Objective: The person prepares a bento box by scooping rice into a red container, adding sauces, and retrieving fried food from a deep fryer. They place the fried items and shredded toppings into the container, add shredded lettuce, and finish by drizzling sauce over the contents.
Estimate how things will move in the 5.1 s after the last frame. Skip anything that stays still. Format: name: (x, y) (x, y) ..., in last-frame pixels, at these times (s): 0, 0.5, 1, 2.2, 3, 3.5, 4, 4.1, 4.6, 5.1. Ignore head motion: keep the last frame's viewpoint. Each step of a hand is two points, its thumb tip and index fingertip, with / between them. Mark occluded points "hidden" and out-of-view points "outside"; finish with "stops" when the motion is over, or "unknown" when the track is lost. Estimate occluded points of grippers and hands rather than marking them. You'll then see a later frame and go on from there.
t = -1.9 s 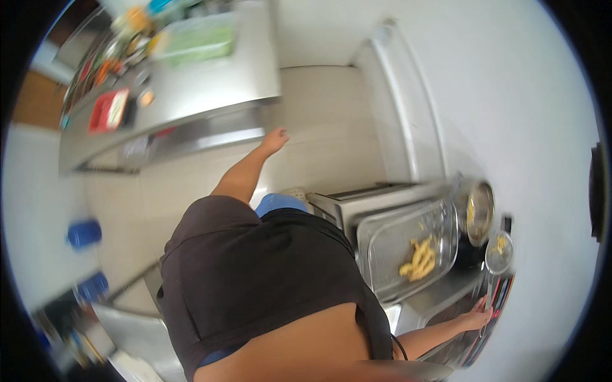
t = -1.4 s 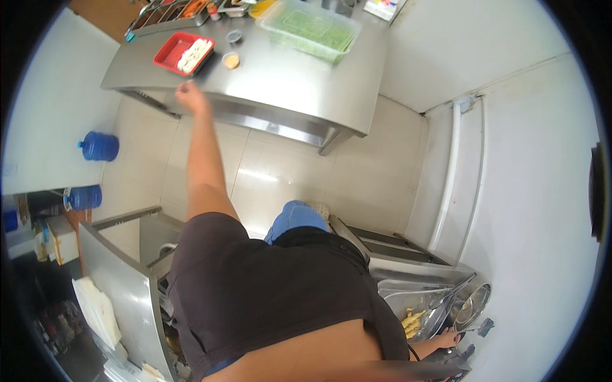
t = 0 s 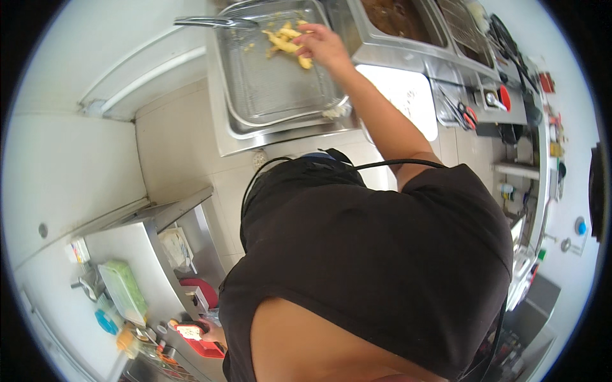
red bento box with rice: (199, 340) (194, 329) (153, 284) (201, 84) (223, 79) (229, 88) stops
small metal tongs: (449, 105) (449, 105) (444, 107) (296, 105) (301, 56) (310, 59) (289, 42) (288, 43) (287, 32) (261, 78)
fried tempura shrimp: (281, 43) (281, 43) (281, 43) (281, 43) (281, 43) (281, 43) (277, 39) (274, 41) (270, 22) (243, 78)
left hand: (198, 327)/(197, 325) (191, 318)/(187, 316) (176, 288)/(167, 276) (203, 118)/(209, 102) (188, 117)/(197, 112) (197, 120)/(196, 114) stops
right hand: (301, 39)/(299, 30) (335, 67)/(329, 61) (449, 116)/(452, 107) (312, 121)/(308, 108) (295, 72)/(301, 74) (325, 78)/(320, 70) (307, 51)/(312, 42) (308, 51)/(314, 44) (315, 40)/(316, 28) (287, 85)/(283, 72)

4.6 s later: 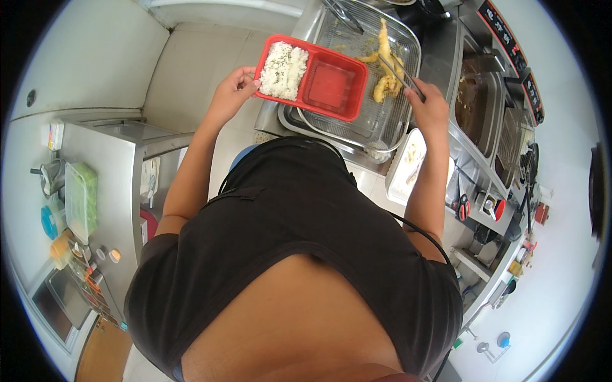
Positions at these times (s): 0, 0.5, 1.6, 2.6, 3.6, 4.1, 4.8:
small metal tongs: (402, 75) (350, 93) (381, 69) (399, 86) (355, 86) (404, 67) (383, 74)
fried tempura shrimp: (384, 46) (324, 72) (320, 77) (315, 79) stops
fried tempura shrimp: (387, 68) (387, 68) (355, 75) (323, 85) stops
fried tempura shrimp: (381, 90) (381, 90) (381, 90) (379, 83) (331, 77) stops
fried tempura shrimp: (399, 72) (399, 72) (399, 72) (399, 72) (399, 72) (391, 63) (353, 78)
right hand: (407, 90)/(414, 79) (358, 107)/(360, 93) (404, 80)/(396, 66) (406, 87)/(413, 91) (365, 94)/(368, 83) (409, 67)/(418, 76) (406, 82)/(398, 67)

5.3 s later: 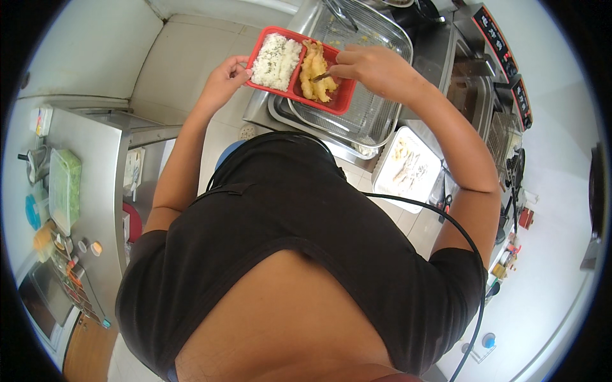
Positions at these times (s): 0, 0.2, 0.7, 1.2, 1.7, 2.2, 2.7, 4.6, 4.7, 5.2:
small metal tongs: (325, 75) (340, 66) (386, 51) (397, 56) (356, 62) (360, 68) (372, 69) (363, 84) stops
fried tempura shrimp: (372, 55) (373, 56) (374, 56) (375, 55) (333, 65) (333, 66) (344, 65) (325, 87) stops
right hand: (358, 72)/(336, 69) (374, 72)/(357, 60) (387, 59)/(387, 50) (417, 59)/(416, 62) (365, 57)/(370, 67) (373, 64)/(376, 73) (395, 67)/(393, 80) outside (402, 0)/outside (413, 2)/(404, 2)

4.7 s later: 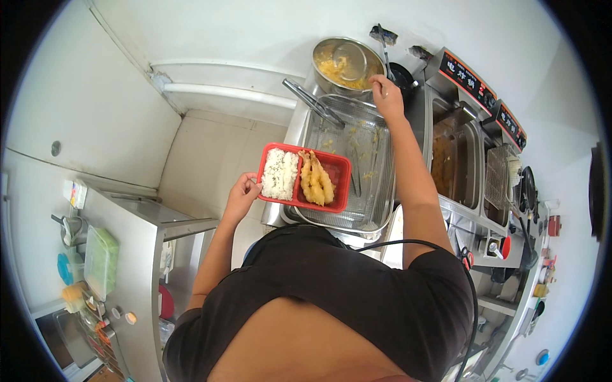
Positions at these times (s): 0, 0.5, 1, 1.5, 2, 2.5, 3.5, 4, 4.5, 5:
round mesh skimmer: (358, 71) (352, 79) (346, 77) (366, 78) (367, 83) (359, 170) (356, 193) (358, 191) (358, 190) (363, 185)
scoop of fried batter shreds: hidden (318, 63) (319, 59) (337, 62) (339, 60) (326, 143) (319, 181) (319, 184) (318, 187) hidden
right hand: (373, 81)/(371, 79) (385, 76)/(378, 78) (384, 79)/(377, 77) (394, 77)/(389, 76) (407, 85)/(401, 83) (437, 182)/(428, 176) (415, 242)/(408, 237) (415, 244)/(407, 239) (414, 246)/(408, 239) (413, 248)/(407, 241)

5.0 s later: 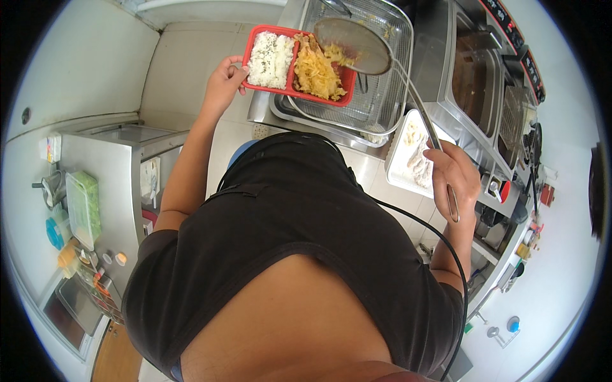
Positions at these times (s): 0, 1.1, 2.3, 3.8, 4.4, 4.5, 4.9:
round mesh skimmer: (393, 61) outside outside hidden hidden hidden hidden
red bento box with rice: hidden (300, 64) (305, 67) (120, 219) stops
scoop of fried batter shreds: hidden (318, 73) (321, 71) (119, 213) stops
clear plastic container lid: (83, 208) (83, 208) (83, 208) (86, 199) (73, 203) (62, 204) (75, 251)
right hand: (437, 164)/(433, 153) outside (360, 77)/(360, 72) (95, 163)/(101, 161) (80, 167)/(80, 166) (83, 173)/(80, 173) (87, 165)/(83, 164)

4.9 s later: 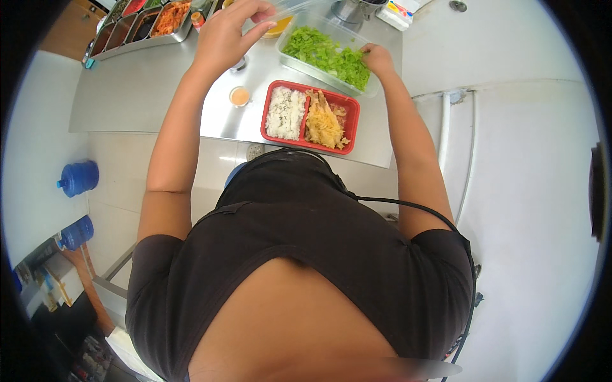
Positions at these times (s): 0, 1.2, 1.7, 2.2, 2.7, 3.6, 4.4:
clear plastic container lid: (282, 9) (302, 18) hidden hidden hidden hidden hidden
piece of green lettuce: hidden (375, 58) (352, 109) (340, 113) stops
left hand: (273, 25)/(269, 12) (285, 37)/(282, 24) (287, 37)/(283, 26) (287, 41)/(282, 32) (282, 38)/(278, 28) (280, 39)/(276, 30) (289, 38)/(284, 29)
right hand: (362, 59)/(361, 49) (377, 58)/(377, 50) (356, 107)/(355, 97) (349, 112)/(345, 103) (371, 87)/(364, 81) (382, 64)/(384, 62) (355, 116)/(355, 114)

